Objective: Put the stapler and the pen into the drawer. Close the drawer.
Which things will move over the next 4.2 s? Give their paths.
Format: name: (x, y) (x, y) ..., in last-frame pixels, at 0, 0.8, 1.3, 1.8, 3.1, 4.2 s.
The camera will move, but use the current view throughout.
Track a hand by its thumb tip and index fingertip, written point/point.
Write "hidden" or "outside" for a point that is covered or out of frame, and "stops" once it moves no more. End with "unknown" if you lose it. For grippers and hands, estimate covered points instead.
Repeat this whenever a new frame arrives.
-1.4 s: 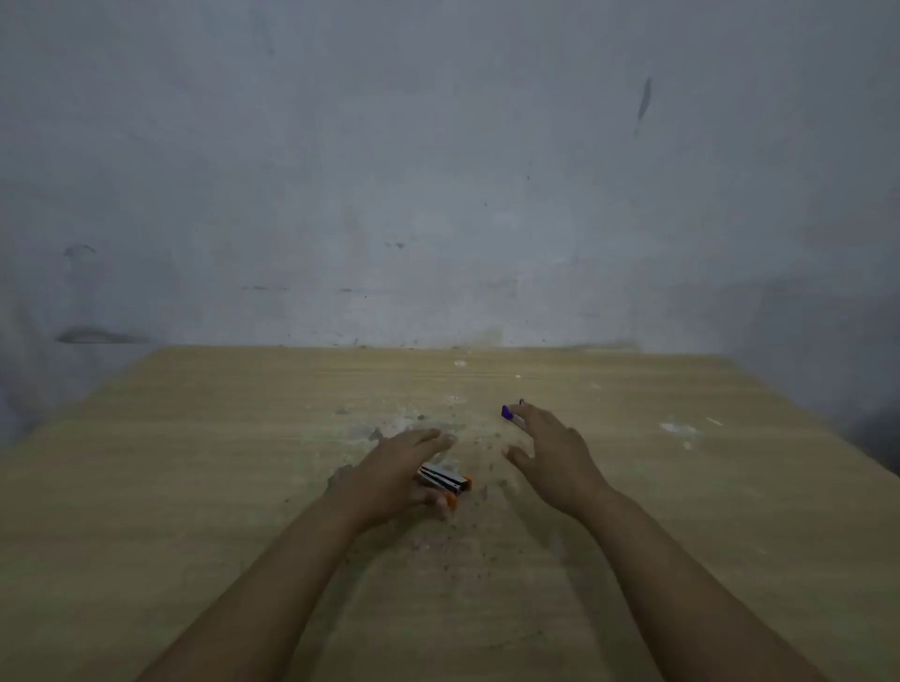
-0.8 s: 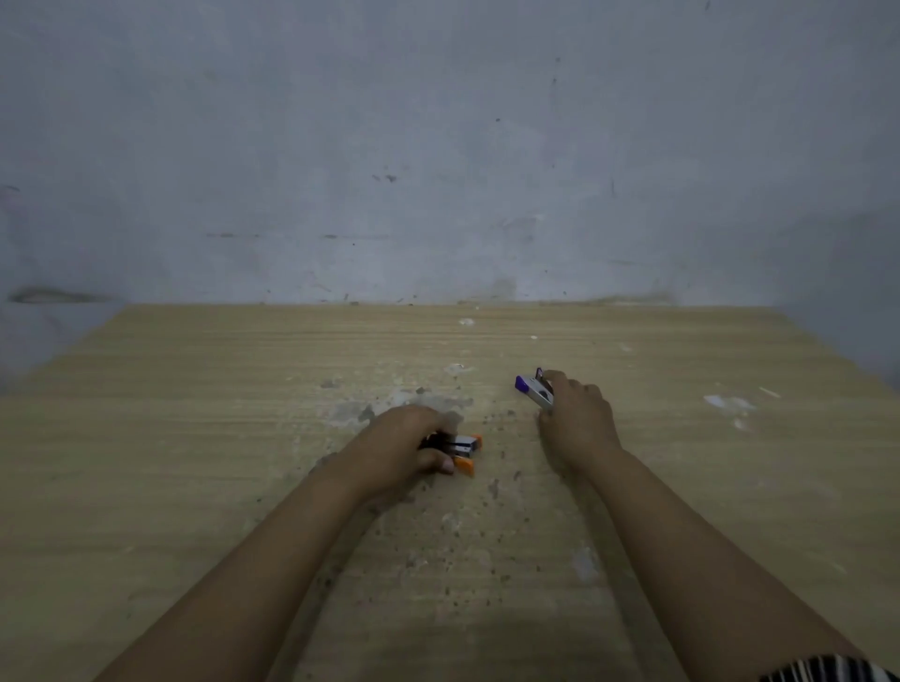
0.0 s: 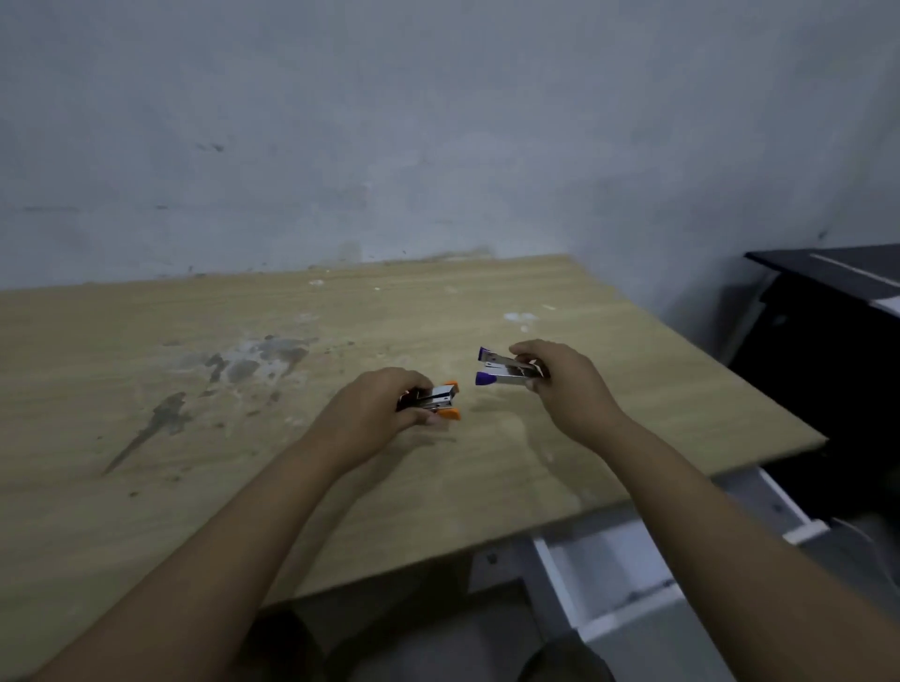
orange-tipped metal stapler: (427, 401) (664, 549) (626, 548) (638, 550) (636, 567) hidden
purple-tipped metal stapler: (509, 368) (736, 523) (684, 536) (684, 529) (684, 529) hidden
left hand: (438, 414)/(434, 392) (647, 555)/(665, 517) (606, 558)/(622, 540) (659, 545)/(642, 544) (620, 499)/(633, 472) (593, 450)/(600, 442)
right hand: (535, 382)/(514, 348) (761, 541)/(744, 527) (719, 545)/(709, 532) (712, 517)/(694, 514) (686, 598)/(674, 597) (622, 464)/(617, 452)

